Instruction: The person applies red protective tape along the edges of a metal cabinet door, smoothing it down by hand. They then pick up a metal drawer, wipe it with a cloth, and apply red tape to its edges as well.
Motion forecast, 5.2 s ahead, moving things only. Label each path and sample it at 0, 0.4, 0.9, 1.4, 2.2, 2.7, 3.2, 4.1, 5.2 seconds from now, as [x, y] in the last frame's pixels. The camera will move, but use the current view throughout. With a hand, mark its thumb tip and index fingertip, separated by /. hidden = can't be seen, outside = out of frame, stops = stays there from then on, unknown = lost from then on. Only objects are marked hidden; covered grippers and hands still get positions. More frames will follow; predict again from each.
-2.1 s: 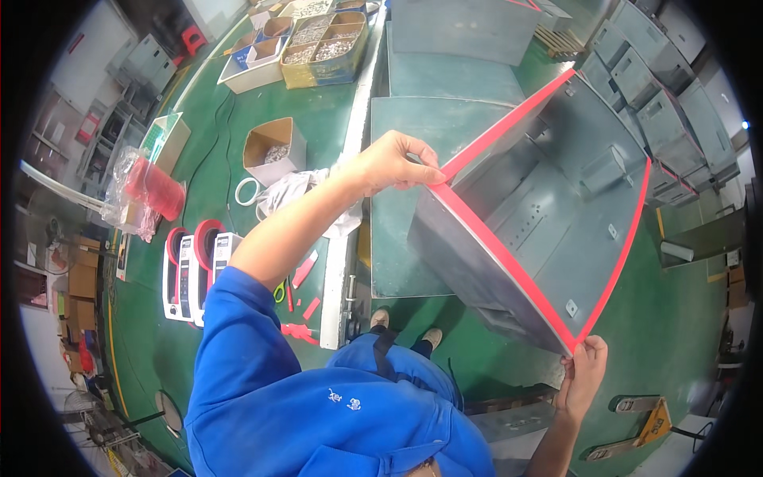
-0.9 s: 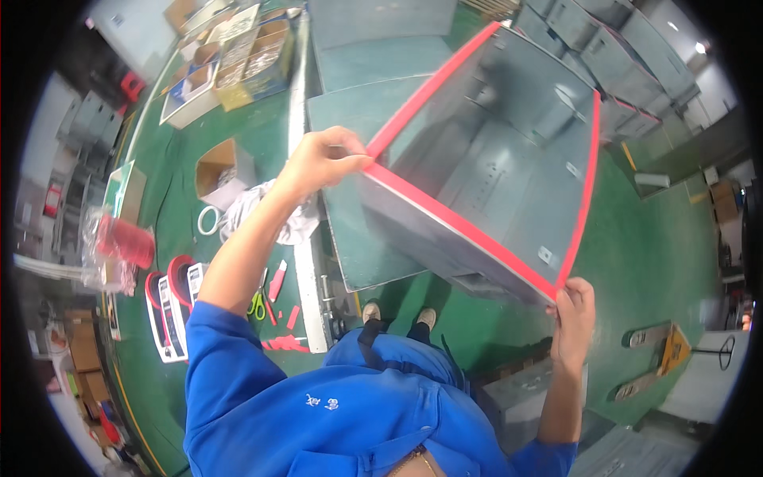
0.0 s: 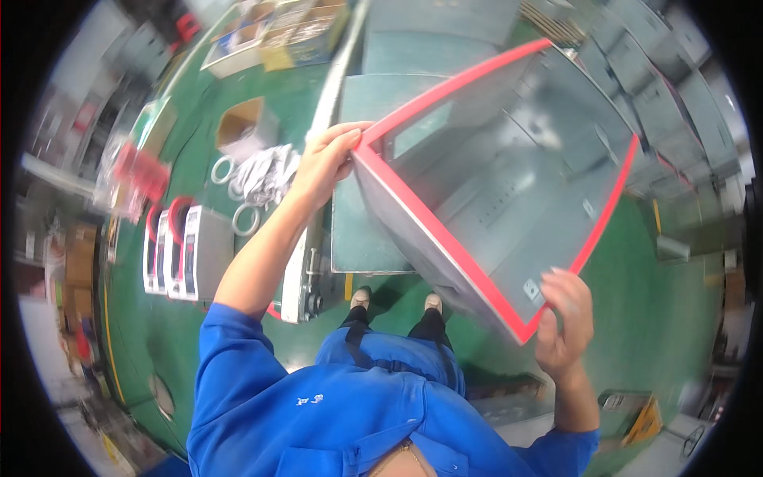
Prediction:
red tape strip: [444, 242] [456, 254] stops
left hand: [354, 134]/[369, 128] [307, 214]/[304, 192] [414, 261]/[424, 235] [435, 277]/[453, 247] [343, 170]/[362, 131] [404, 247]/[429, 210] [412, 253]/[437, 216] stops
right hand: [548, 309]/[546, 282] [421, 187]/[397, 202] [416, 183]/[397, 208] [422, 183]/[394, 203] [557, 243]/[546, 215] [535, 304]/[528, 306] [532, 313]/[527, 314] [534, 319]/[527, 317] [529, 325]/[525, 319]

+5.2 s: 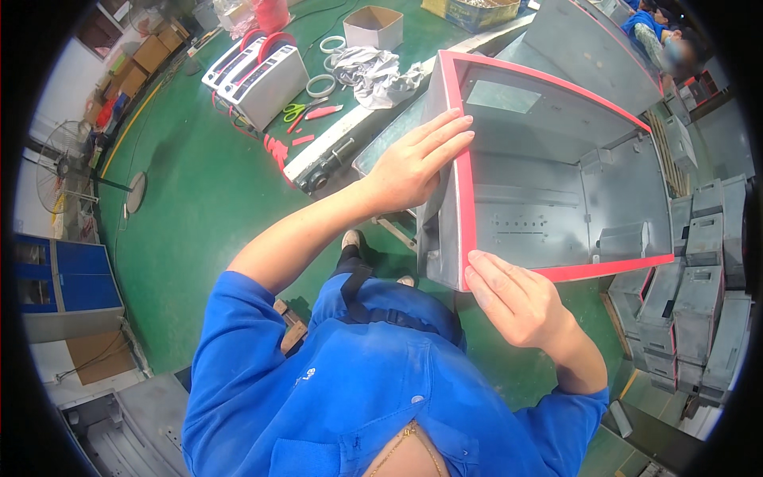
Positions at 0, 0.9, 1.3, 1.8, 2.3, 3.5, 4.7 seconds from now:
left hand: [428, 158]/[471, 134] [430, 159]/[471, 134] [429, 159]/[470, 134] [430, 159]/[471, 134] [428, 161]/[470, 134] [418, 75]/[451, 52] [310, 148]/[307, 128]
right hand: [481, 287]/[483, 271] [483, 288]/[485, 272] [483, 287]/[483, 273] [480, 288]/[482, 273] [486, 297]/[478, 275] [540, 260]/[544, 233] [441, 173]/[440, 153]

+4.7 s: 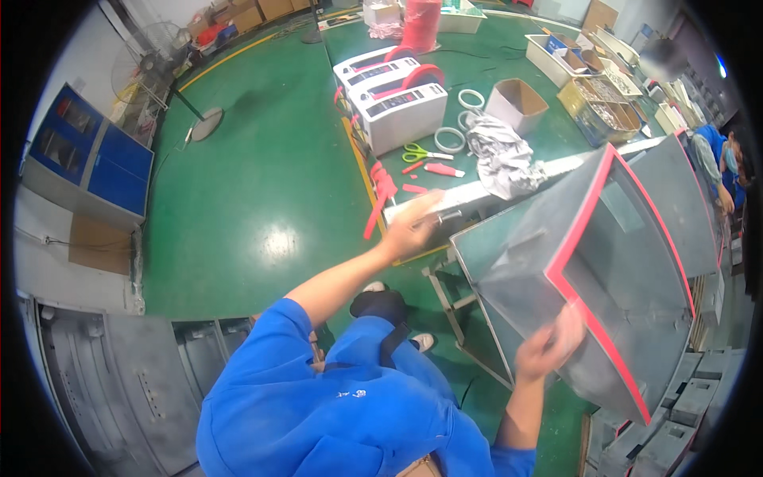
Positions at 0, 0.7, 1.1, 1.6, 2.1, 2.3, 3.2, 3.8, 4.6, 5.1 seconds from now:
red tape strip: hidden [358, 126] [342, 190] [361, 234] [443, 384] [473, 461] [633, 428] [675, 368] [671, 363] [670, 364]
left hand: [435, 218]/[444, 199] [358, 130]/[355, 130] [339, 193]/[336, 192] [357, 234]/[355, 235] [435, 387]/[440, 384] [459, 455]/[464, 451] [586, 429]/[588, 426] [625, 423]/[624, 419] [635, 427]/[632, 431] [637, 428]/[634, 431]
right hand: [548, 319]/[558, 306] [409, 370]/[405, 367] [408, 365]/[404, 364] [417, 388]/[412, 385] [452, 389]/[455, 385] [488, 469]/[489, 468] [665, 424]/[667, 421] [705, 326]/[705, 323] [690, 311]/[689, 308] [689, 312]/[685, 310]

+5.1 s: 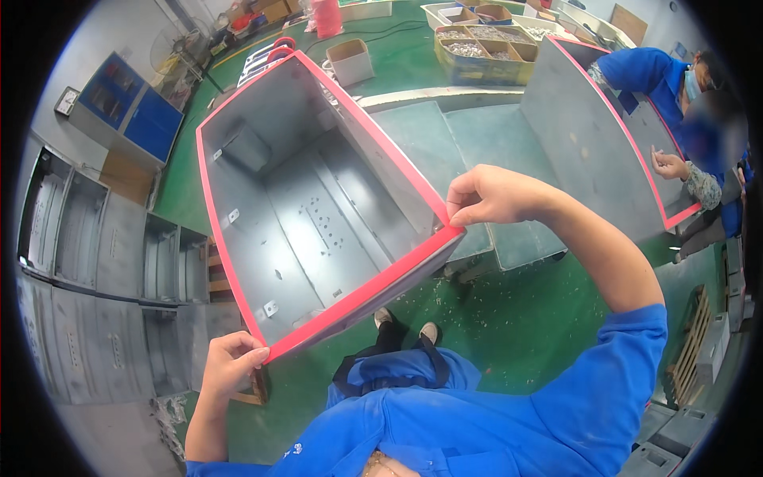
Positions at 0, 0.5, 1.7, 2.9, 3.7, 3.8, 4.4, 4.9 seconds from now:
right hand: [459, 223]/[458, 221] [461, 225]/[460, 222] [461, 219]/[456, 208] [473, 241]/[463, 230] [464, 219]/[465, 217] stops

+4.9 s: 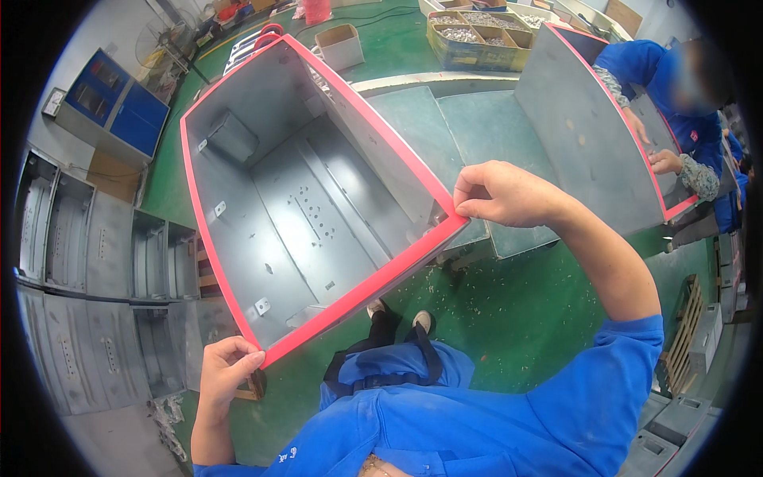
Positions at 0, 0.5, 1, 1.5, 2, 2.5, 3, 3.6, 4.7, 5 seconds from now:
red tape strip: [370, 287] [369, 287] [368, 288] [369, 290] [350, 297] [360, 292] [359, 295] [354, 299] [365, 287] [365, 287]
left hand: [262, 356]/[259, 359] [261, 355]/[258, 358] [262, 355]/[260, 358] [264, 359]/[261, 361] [265, 343]/[270, 347] [270, 346]/[271, 350] [273, 350]/[272, 352] [266, 352]/[263, 355] [262, 350]/[255, 353] [261, 350]/[254, 353]
right hand: [466, 209]/[465, 205] [464, 210]/[465, 206] [471, 213]/[465, 207] [469, 212]/[467, 205] [479, 203]/[477, 196] [485, 194]/[483, 184] [481, 199]/[472, 179] [476, 219]/[466, 214] [464, 213]/[459, 209] [464, 213]/[459, 208]

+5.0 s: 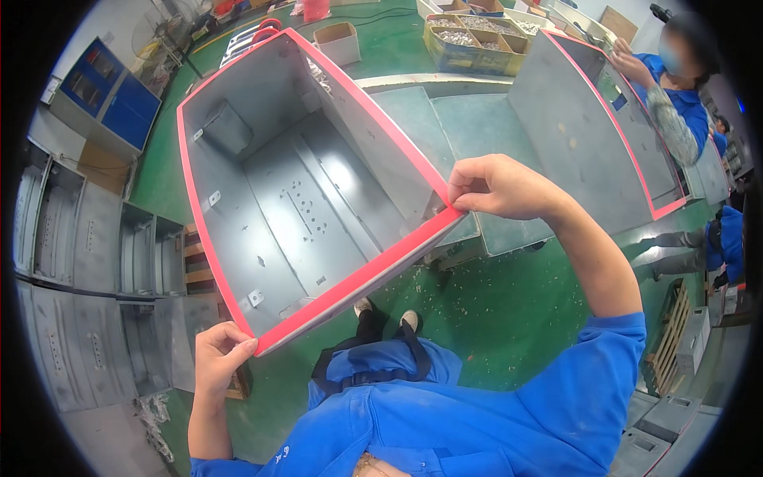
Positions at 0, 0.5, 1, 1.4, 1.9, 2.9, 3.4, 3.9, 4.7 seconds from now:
left hand: [254, 343]/[248, 345] [255, 344]/[250, 347] [257, 344]/[251, 348] [258, 345]/[253, 347] [260, 350]/[256, 351] [261, 345]/[257, 350] [268, 342]/[265, 347] stops
right hand: [462, 206]/[457, 201] [463, 204]/[460, 200] [463, 205]/[460, 200] [464, 207]/[461, 200] [475, 205]/[472, 201] [470, 199]/[474, 199] [478, 193]/[478, 190] [480, 186]/[481, 184] [480, 185]/[480, 182]

